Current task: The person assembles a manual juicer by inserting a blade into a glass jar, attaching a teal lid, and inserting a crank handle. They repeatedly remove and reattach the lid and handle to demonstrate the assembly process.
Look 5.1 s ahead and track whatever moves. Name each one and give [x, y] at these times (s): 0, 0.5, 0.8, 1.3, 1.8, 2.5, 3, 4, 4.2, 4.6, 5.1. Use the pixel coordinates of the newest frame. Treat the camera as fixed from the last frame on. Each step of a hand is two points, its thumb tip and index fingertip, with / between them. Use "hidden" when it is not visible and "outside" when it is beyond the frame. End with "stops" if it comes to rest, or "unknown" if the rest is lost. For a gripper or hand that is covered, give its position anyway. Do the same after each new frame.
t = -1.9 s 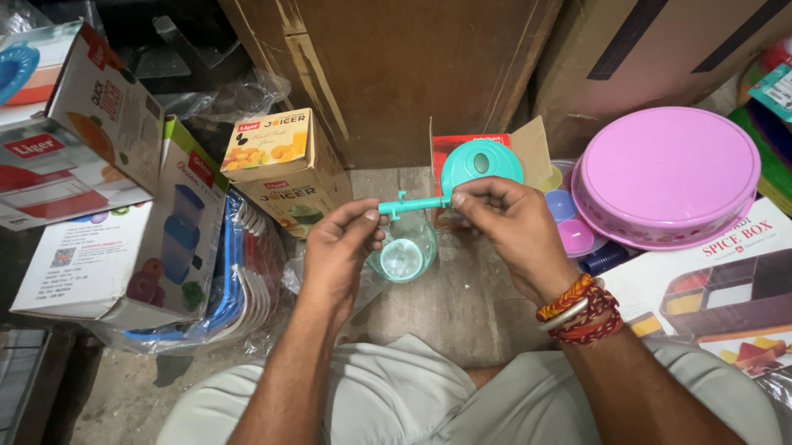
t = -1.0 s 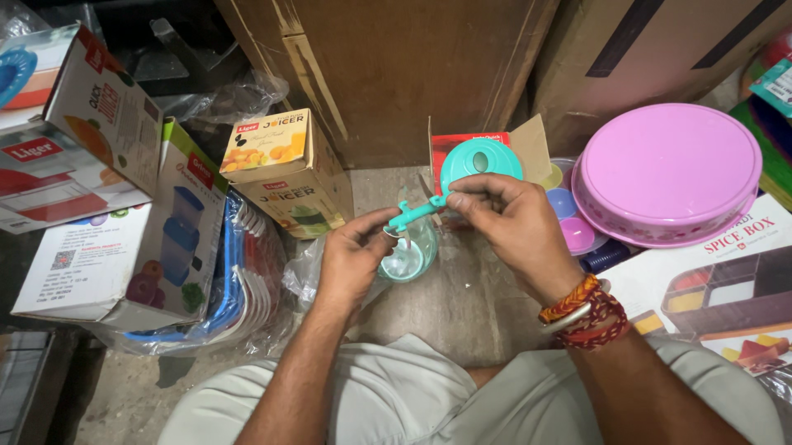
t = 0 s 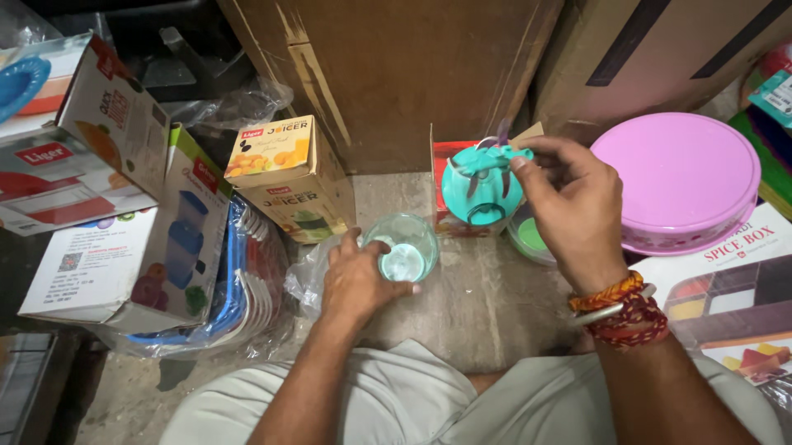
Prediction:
teal chopper blade spindle: [490, 157] [484, 159] [462, 203] [437, 277] [433, 277] [432, 278] [441, 277] stops
clear green-tinted jar: [401, 248] [399, 243] [377, 232] [367, 207] [369, 196] [373, 188] [382, 191] [396, 211] [392, 206] [428, 229] [393, 186]
left hand: [413, 293]/[388, 247] [397, 284]/[386, 267] [385, 266]/[358, 251] [383, 247]/[354, 237] [386, 233]/[357, 228] [379, 222]/[357, 230] [385, 237]/[363, 226] [346, 196]/[379, 183] [347, 198]/[368, 181] [392, 231]/[406, 208] [373, 220]/[409, 215]
right hand: [518, 161]/[520, 150] [513, 169]/[515, 157] [484, 197]/[483, 179] [448, 275]/[443, 265] [443, 274]/[443, 269] [435, 271]/[431, 255] [410, 247]/[390, 184] [423, 268]/[414, 256] [432, 240]/[439, 238] [454, 228]/[459, 211] [367, 302]/[387, 208]

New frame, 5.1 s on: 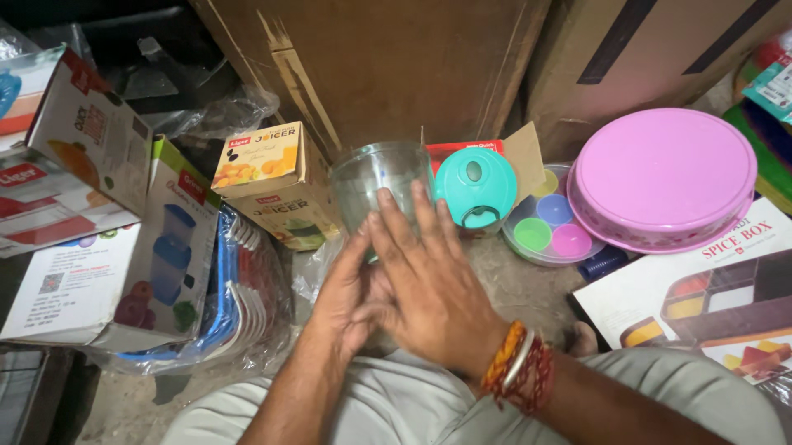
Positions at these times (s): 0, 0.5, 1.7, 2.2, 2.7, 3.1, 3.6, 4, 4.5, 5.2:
clear green-tinted jar: [384, 192] [421, 228] [421, 228] [403, 228] [391, 224] [370, 213] [402, 222] [372, 204] [394, 199] [403, 224]
left hand: [366, 226]/[403, 219] [423, 257]/[404, 212] [425, 267]/[407, 207] [386, 233]/[372, 205] [338, 226]/[384, 201] [316, 222]/[365, 197] [351, 219]/[396, 203] [334, 220]/[382, 199] [337, 214]/[372, 183] [338, 207]/[398, 195]
right hand: [361, 311]/[378, 215] [426, 205]/[473, 158] [454, 185]/[449, 167] [406, 217]/[445, 155] [418, 201]/[407, 184] [379, 268]/[373, 202] [405, 222]/[440, 161] [372, 273]/[369, 205] [386, 249]/[383, 180] [447, 173]/[428, 156]

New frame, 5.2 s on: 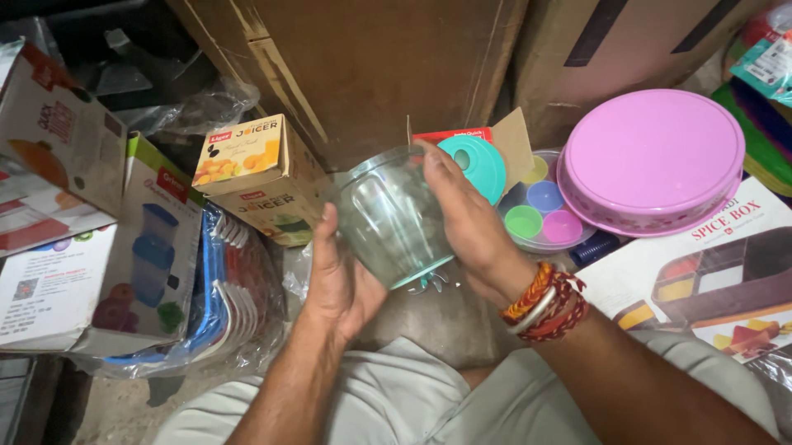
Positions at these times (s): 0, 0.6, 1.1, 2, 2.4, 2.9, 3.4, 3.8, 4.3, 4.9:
clear green-tinted jar: [392, 216] [391, 200] [389, 199] [369, 200] [393, 228] [379, 211] [360, 235] [391, 224] [362, 217] [388, 221]
left hand: [325, 201]/[387, 187] [323, 195]/[382, 191] [323, 198]/[381, 195] [319, 208]/[367, 186] [344, 221]/[378, 188] [310, 210]/[360, 179] [293, 212]/[365, 196] [323, 209]/[364, 194] [306, 205]/[380, 192] [318, 203]/[346, 208]
right hand: [434, 163]/[415, 146] [387, 236]/[409, 142] [414, 231]/[408, 149] [373, 258]/[360, 183] [391, 205]/[414, 138] [379, 225]/[428, 145] [342, 293]/[345, 215] [427, 189]/[437, 161] [375, 242]/[378, 171] [441, 163]/[411, 170]

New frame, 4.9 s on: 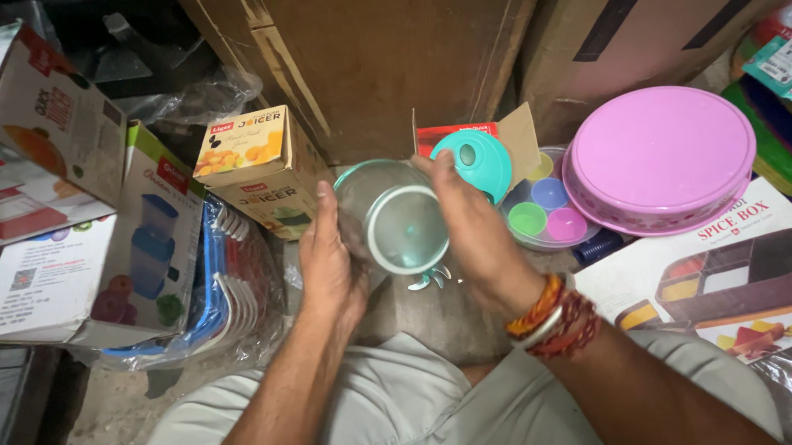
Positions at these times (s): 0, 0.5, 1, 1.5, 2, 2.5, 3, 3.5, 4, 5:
clear green-tinted jar: [391, 216] [384, 213] [394, 204] [401, 208] [395, 203] [397, 170] [403, 204] [401, 213] [373, 201] [351, 195]
left hand: [320, 196]/[348, 202] [330, 205]/[361, 230] [375, 203]/[399, 234] [391, 207]/[406, 232] [364, 191]/[379, 218] [377, 210]/[332, 170] [403, 273]/[352, 163] [400, 266]/[357, 182] [404, 253]/[300, 160] [386, 234]/[282, 161]
right hand: [447, 158]/[415, 165] [404, 193]/[416, 158] [430, 166]/[416, 163] [444, 157]/[424, 154] [433, 164]/[407, 167] [477, 147]/[424, 140] [449, 179]/[442, 146] [445, 170]/[448, 166] [425, 201]/[423, 192] [446, 261]/[431, 254]

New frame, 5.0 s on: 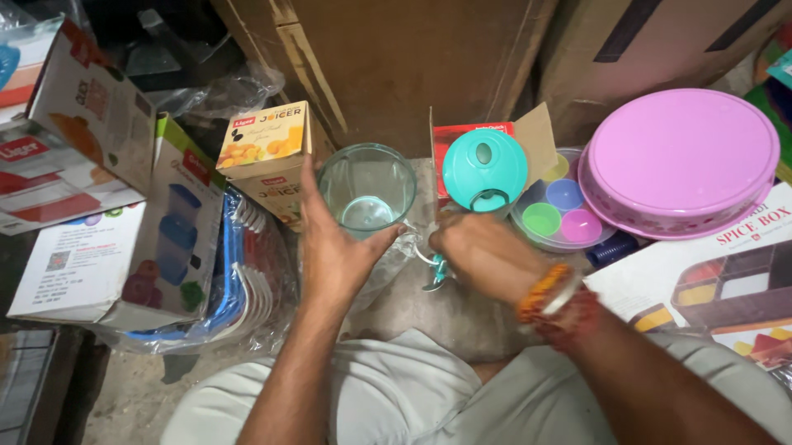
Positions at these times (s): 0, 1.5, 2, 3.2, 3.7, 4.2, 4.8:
teal chopper blade spindle: [438, 266] [426, 221] [426, 223] [421, 226] [423, 227] [421, 224] [424, 217]
clear green-tinted jar: [366, 192] [428, 219] [425, 217] [426, 217] [425, 217] [425, 213] [434, 205]
round teal lid with pull handle: [485, 169] [485, 169] [485, 169] [481, 169] [479, 167] [480, 154] [471, 141]
left hand: [399, 231]/[301, 156] [447, 276]/[377, 170] [445, 274]/[371, 170] [439, 266]/[367, 173] [441, 266]/[365, 172] [442, 262]/[361, 170] [455, 254]/[363, 157]
right hand: [458, 260]/[444, 252] [439, 227]/[439, 218] [436, 229]/[437, 214] [485, 177]/[491, 148] [471, 210]/[483, 137] [471, 188]/[492, 111] [499, 162]/[471, 109]

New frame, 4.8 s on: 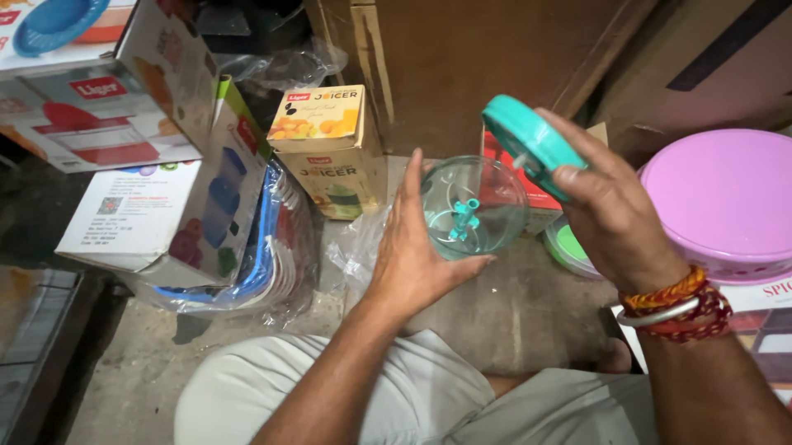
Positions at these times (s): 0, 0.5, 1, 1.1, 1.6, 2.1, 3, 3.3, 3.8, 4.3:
teal chopper blade spindle: [464, 219] [474, 204] hidden hidden hidden hidden hidden [476, 198] [473, 196] [482, 192]
clear green-tinted jar: [473, 209] [486, 194] [486, 202] [487, 203] [491, 209] [487, 207] [488, 191] [483, 185] [486, 184] [479, 187]
round teal lid with pull handle: [535, 148] [522, 156] [513, 158] [511, 162] [508, 164] [504, 169] [528, 157] [540, 144] [523, 146] [530, 148]
left hand: [485, 261]/[410, 149] [509, 243]/[418, 122] [513, 244]/[423, 118] [514, 244]/[425, 119] [517, 243]/[428, 123] [517, 239]/[425, 117] [503, 236]/[429, 126] [414, 172]/[462, 166] [424, 162]/[494, 165] [443, 179]/[452, 155]
right hand: [556, 175]/[531, 117] [531, 210]/[529, 120] [510, 228]/[517, 123] [506, 227]/[513, 125] [499, 232]/[510, 134] [495, 240]/[501, 136] [502, 220]/[527, 115] [525, 211]/[546, 100] [529, 188]/[533, 106] [521, 175]/[537, 107]

